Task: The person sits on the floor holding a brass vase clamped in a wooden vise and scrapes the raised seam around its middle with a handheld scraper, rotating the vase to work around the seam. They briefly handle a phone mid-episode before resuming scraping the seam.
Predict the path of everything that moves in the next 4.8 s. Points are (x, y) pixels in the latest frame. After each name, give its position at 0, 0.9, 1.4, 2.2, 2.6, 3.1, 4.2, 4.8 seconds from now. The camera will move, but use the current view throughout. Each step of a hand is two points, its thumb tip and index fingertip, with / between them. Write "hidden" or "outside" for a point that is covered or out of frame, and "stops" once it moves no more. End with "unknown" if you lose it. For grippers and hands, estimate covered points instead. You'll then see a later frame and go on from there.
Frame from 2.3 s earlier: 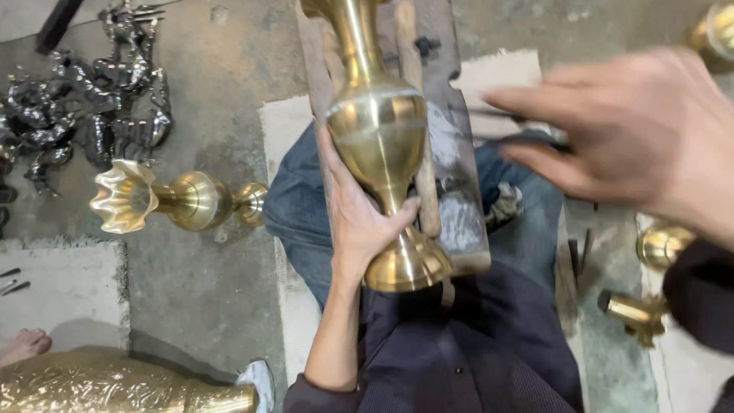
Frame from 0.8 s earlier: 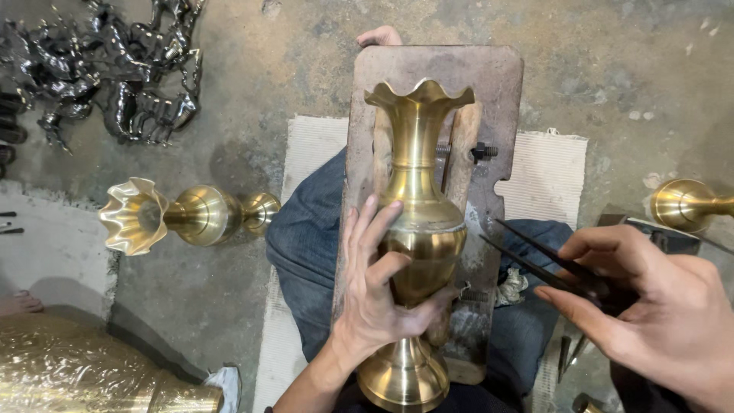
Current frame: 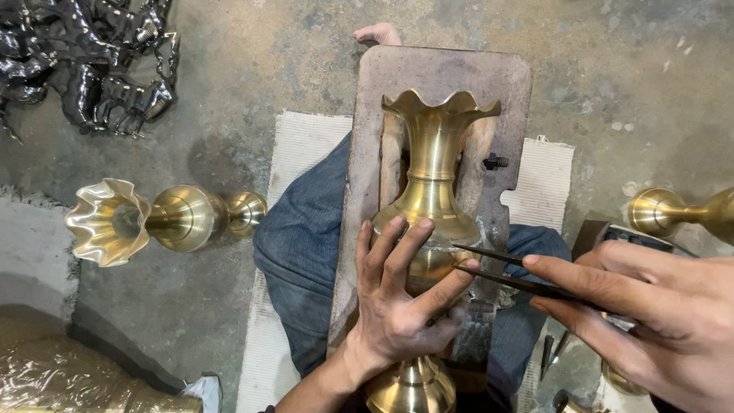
brass vase with fluted rim and chalky seam bands: (427, 235) (427, 230) (429, 229) (438, 278) (432, 272) (430, 269) (435, 252) (432, 263)
black two-pronged metal dividers: (539, 279) (533, 275) (542, 283) (547, 330) (525, 350) (510, 365) (513, 345) (505, 357)
left hand: (454, 299)/(476, 270) (461, 292)/(474, 267) (466, 295)/(471, 267) (479, 325)/(378, 221) (442, 361)/(354, 263) (442, 357)/(367, 253) (442, 349)/(384, 239) (448, 356)/(374, 247)
right hand: (553, 312)/(532, 257) (554, 312)/(534, 255) (548, 317)/(542, 259) (536, 324)/(556, 305) (515, 351)/(533, 335) (495, 363)/(519, 348) (515, 338)/(523, 336) (505, 356)/(508, 353)

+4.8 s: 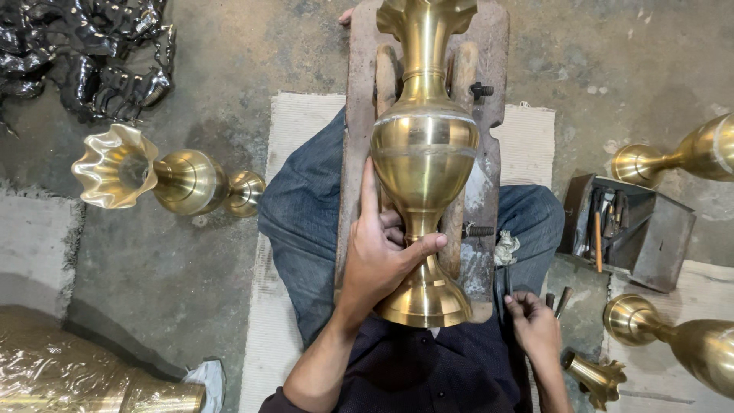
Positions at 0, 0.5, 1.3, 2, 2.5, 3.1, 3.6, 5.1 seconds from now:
brass vase with fluted rim and chalky seam bands: (423, 155) (414, 154) (411, 149) (428, 152) (432, 147) (427, 137) (428, 138) (431, 142)
black two-pronged metal dividers: (505, 293) (564, 310) (546, 341) hidden hidden hidden hidden hidden
dark steel scraper chisel: (549, 302) (556, 307) (565, 314) (576, 268) (590, 206) (516, 132) (511, 134) (568, 173)
left hand: (446, 238)/(367, 153) (433, 239)/(364, 154) (428, 237)/(358, 164) (450, 241)/(369, 155) (450, 231)/(374, 147) (446, 217)/(374, 139) (449, 216)/(375, 137) (447, 222)/(375, 144)
right hand: (504, 290)/(507, 291) (579, 292)/(588, 293) (551, 312)/(554, 309) (579, 277)/(594, 280) (565, 211)/(642, 162) (468, 138)/(490, 107) (469, 136)/(490, 114) (551, 169)/(567, 176)

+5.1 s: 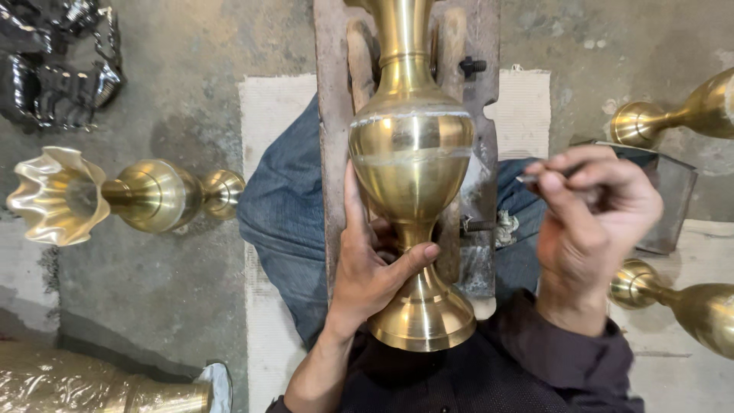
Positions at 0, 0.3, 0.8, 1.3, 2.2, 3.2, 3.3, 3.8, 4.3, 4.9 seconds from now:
brass vase with fluted rim and chalky seam bands: (411, 155) (414, 157) (418, 163) (423, 166) (421, 162) (415, 171) (415, 171) (418, 171) (408, 179) (411, 177)
dark steel scraper chisel: (568, 184) (595, 228) (599, 268) (577, 280) (523, 246) (519, 250) (518, 251) (515, 251) (591, 306) (560, 334)
left hand: (436, 248)/(348, 160) (429, 249)/(361, 160) (435, 252)/(374, 166) (433, 254)/(347, 174) (434, 251)/(354, 182) (444, 258)/(349, 174) (442, 259)/(350, 177) (436, 256)/(346, 177) (429, 269)/(343, 185) (412, 271)/(334, 200)
right hand: (548, 180)/(568, 189) (585, 223)/(598, 224) (591, 262)/(599, 254) (571, 267)/(575, 257) (497, 238)/(503, 238) (491, 237)/(498, 238) (493, 237)/(499, 239) (494, 237)/(501, 244) (586, 304)/(591, 285) (564, 340)/(559, 324)

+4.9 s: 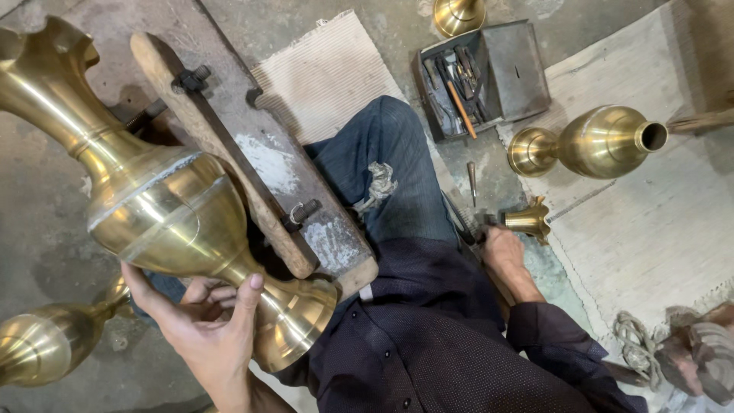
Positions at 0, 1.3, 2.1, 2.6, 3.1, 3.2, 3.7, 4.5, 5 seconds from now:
brass vase with fluted rim and chalky seam bands: (172, 209) (173, 207) (173, 207) (173, 207) (173, 207) (173, 207) (173, 207) (173, 207) (174, 182)
black two-pronged metal dividers: (463, 224) (427, 224) (368, 296) (350, 284) (369, 291) (367, 297) (359, 307) (316, 255) (286, 147)
left hand: (255, 277)/(125, 267) (317, 317)/(318, 307) (357, 340)/(344, 321) (323, 344)/(330, 325) (341, 362)/(355, 332) (344, 363)/(357, 337) (339, 357)/(346, 338) (297, 285)/(263, 295) (253, 212)/(218, 186)
right hand: (481, 235)/(473, 222) (425, 232)/(415, 213) (364, 330)/(352, 305) (369, 314)/(351, 286) (406, 290)/(386, 291) (404, 296)/(386, 296) (387, 315)/(371, 309) (359, 258)/(321, 231) (298, 181)/(270, 118)

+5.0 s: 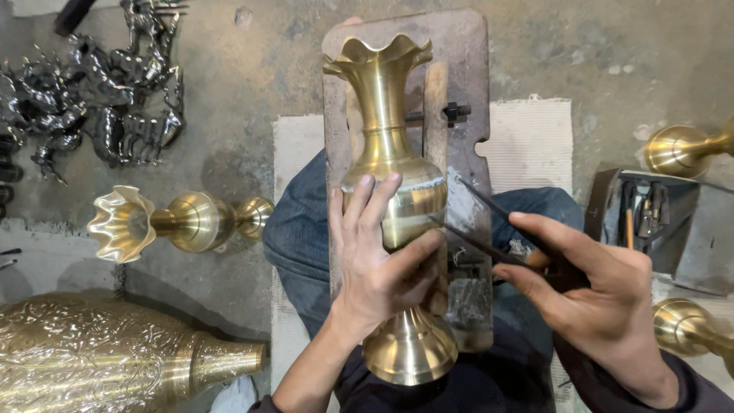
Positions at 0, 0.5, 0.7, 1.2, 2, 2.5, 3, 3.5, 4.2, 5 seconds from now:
brass vase with fluted rim and chalky seam bands: (396, 206) (394, 204) (393, 204) (391, 202) (392, 200) (392, 206) (386, 216) (377, 221) (377, 221) (387, 218)
black two-pronged metal dividers: (516, 243) (515, 246) (515, 246) (511, 243) (513, 245) (496, 233) (461, 233) (457, 240) (453, 239) (493, 248)
left hand: (436, 264)/(436, 236) (435, 261)/(444, 228) (435, 259)/(443, 226) (434, 255)/(442, 227) (435, 253)/(442, 226) (436, 249)/(347, 208) (430, 278)/(313, 196) (416, 284)/(317, 200) (414, 283)/(315, 201) (415, 278)/(321, 198)
right hand: (504, 273)/(522, 215) (503, 271)/(510, 214) (499, 272)/(508, 214) (499, 270)/(505, 210) (498, 269)/(505, 210) (527, 274)/(490, 227) (518, 268)/(437, 242) (502, 260)/(433, 247) (506, 256)/(417, 241) (508, 314)/(448, 262)

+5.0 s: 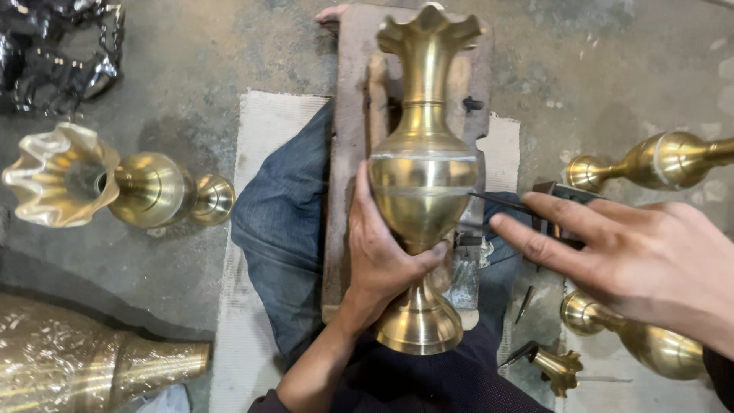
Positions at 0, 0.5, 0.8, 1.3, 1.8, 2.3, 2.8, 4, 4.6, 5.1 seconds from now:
black two-pronged metal dividers: (533, 213) (523, 200) (533, 184) (537, 183) (536, 179) (538, 196) (557, 254) (552, 222) (556, 221) (539, 225)
left hand: (442, 246)/(357, 161) (463, 238)/(385, 146) (456, 237)/(387, 150) (451, 239)/(381, 158) (450, 241)/(385, 159) (453, 242)/(379, 160) (464, 238)/(373, 172) (448, 257)/(469, 212) (441, 259)/(466, 193) (441, 247)/(404, 170)
right hand: (539, 271)/(492, 225) (564, 215)/(496, 195) (552, 191)/(509, 185) (543, 178)/(514, 180) (538, 181)/(534, 177) (548, 190)/(515, 188) (546, 279)/(556, 225) (530, 238)/(551, 193) (545, 236)/(565, 193) (553, 267)/(546, 211)

